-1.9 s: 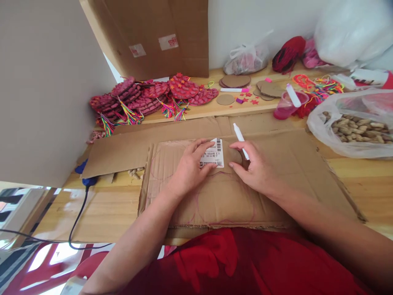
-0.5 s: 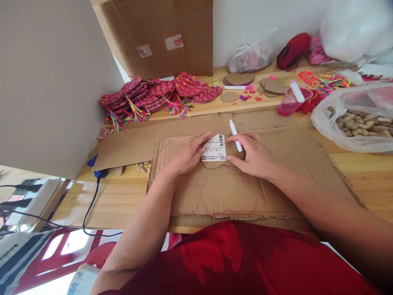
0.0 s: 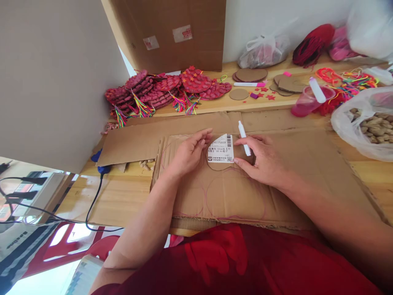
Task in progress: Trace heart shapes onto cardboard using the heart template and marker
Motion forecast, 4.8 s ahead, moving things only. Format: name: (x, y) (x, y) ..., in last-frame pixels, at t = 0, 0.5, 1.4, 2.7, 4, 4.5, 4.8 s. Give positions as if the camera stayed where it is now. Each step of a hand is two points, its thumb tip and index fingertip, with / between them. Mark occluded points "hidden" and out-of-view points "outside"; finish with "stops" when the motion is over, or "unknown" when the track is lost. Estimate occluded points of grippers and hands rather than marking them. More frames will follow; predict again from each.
left hand: (204, 141)/(213, 131) (215, 156)/(220, 135) (219, 163)/(226, 138) (204, 133)/(210, 130) (201, 137)/(211, 131) (219, 153)/(231, 153) (222, 155)/(232, 154)

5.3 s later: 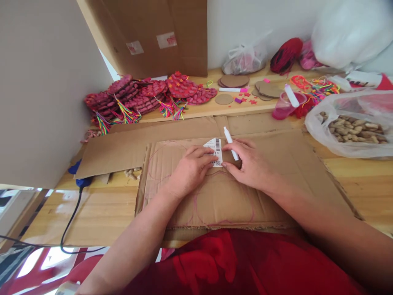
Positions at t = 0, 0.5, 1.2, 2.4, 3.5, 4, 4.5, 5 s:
white marker: (231, 143) (231, 144) (249, 135) (249, 136) (274, 123) (252, 138) (247, 142) (246, 144)
left hand: (212, 162)/(219, 159) (214, 164)/(220, 156) (211, 164)/(220, 154) (213, 166)/(220, 157) (214, 165)/(221, 156) (219, 164)/(220, 152) stops
right hand: (225, 162)/(222, 151) (226, 162)/(223, 151) (239, 142)/(238, 135) (245, 136)/(238, 139) (297, 103)/(282, 117) (266, 122)/(257, 133) (260, 128)/(250, 138) (259, 131)/(248, 139)

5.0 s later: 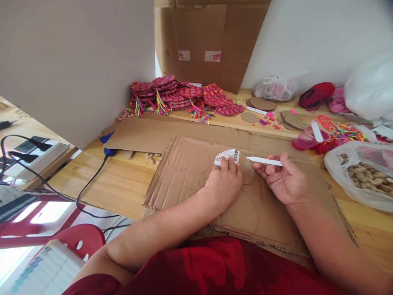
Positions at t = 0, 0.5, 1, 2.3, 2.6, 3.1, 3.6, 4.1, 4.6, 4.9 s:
white marker: (265, 161) (265, 161) (264, 148) (240, 138) (241, 137) (237, 138) (233, 137) (228, 137) (214, 143) (219, 142)
left hand: (234, 174)/(236, 163) (230, 173)/(236, 163) (235, 176)/(237, 164) (246, 186)/(240, 164) (246, 186)/(241, 164) (248, 188)/(240, 164) (254, 193)/(239, 163) stops
right hand: (283, 153)/(268, 158) (283, 154)/(268, 157) (265, 138)/(257, 148) (232, 137)/(237, 140) (233, 134)/(239, 138) (228, 135)/(235, 139) (226, 133)/(233, 138) (221, 134)/(225, 138) (207, 142)/(213, 146) (211, 140)/(218, 143)

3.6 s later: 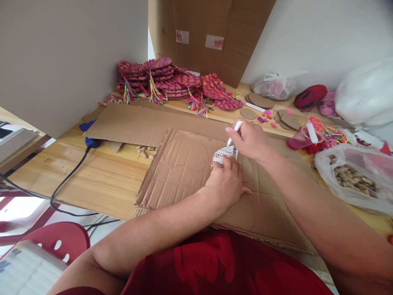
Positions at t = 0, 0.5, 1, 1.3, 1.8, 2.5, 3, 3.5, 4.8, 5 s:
white marker: (234, 133) (229, 133) (215, 139) (220, 138) (237, 134) (213, 147) (209, 160) (213, 149) (224, 137) (231, 135)
left hand: (251, 190)/(237, 160) (252, 191)/(237, 160) (253, 189)/(235, 167) (254, 190)/(236, 162) (254, 193)/(238, 161) (256, 198)/(234, 165) (259, 202)/(235, 168) (257, 203)/(234, 164) stops
right hand: (228, 128)/(234, 134) (222, 129)/(226, 133) (207, 137)/(213, 142) (212, 135)/(218, 139) (230, 128)/(233, 132) (205, 146)/(212, 149) (201, 163)/(209, 165) (205, 150)/(209, 152) (217, 137)/(221, 140) (224, 134)/(228, 137)

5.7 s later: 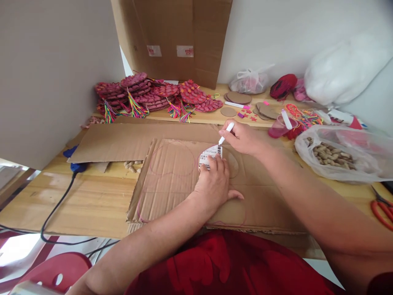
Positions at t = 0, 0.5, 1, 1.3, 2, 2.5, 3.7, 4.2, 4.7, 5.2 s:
white marker: (226, 134) (227, 135) (233, 138) (242, 145) (226, 135) (241, 145) (232, 140) (232, 139) (238, 144) (252, 161)
left hand: (244, 197)/(225, 159) (241, 190)/(224, 159) (229, 177)/(223, 159) (219, 171)/(223, 159) stops
right hand: (220, 132)/(225, 135) (221, 132)/(226, 136) (227, 136)/(233, 140) (235, 143)/(240, 147) (221, 133)/(224, 137) (235, 143)/(239, 146) (228, 138)/(230, 141) (228, 137)/(231, 140) (232, 141)/(236, 144) (245, 158)/(250, 163)

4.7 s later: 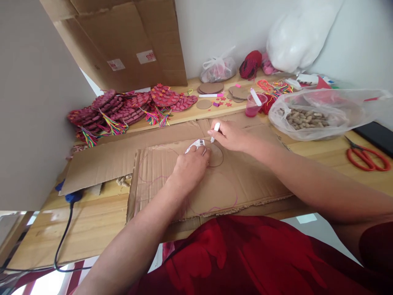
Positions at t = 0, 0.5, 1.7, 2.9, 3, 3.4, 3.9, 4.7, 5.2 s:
white marker: (215, 133) (229, 145) (232, 153) (225, 161) (229, 159) (230, 153) (228, 147) (216, 163) (211, 164)
right hand: (209, 132)/(213, 134) (222, 144)/(229, 148) (225, 153)/(231, 157) (219, 161)/(224, 165) (222, 158)/(228, 163) (224, 152)/(230, 156) (222, 146)/(229, 150) (208, 164)/(215, 167) (204, 165)/(210, 169)

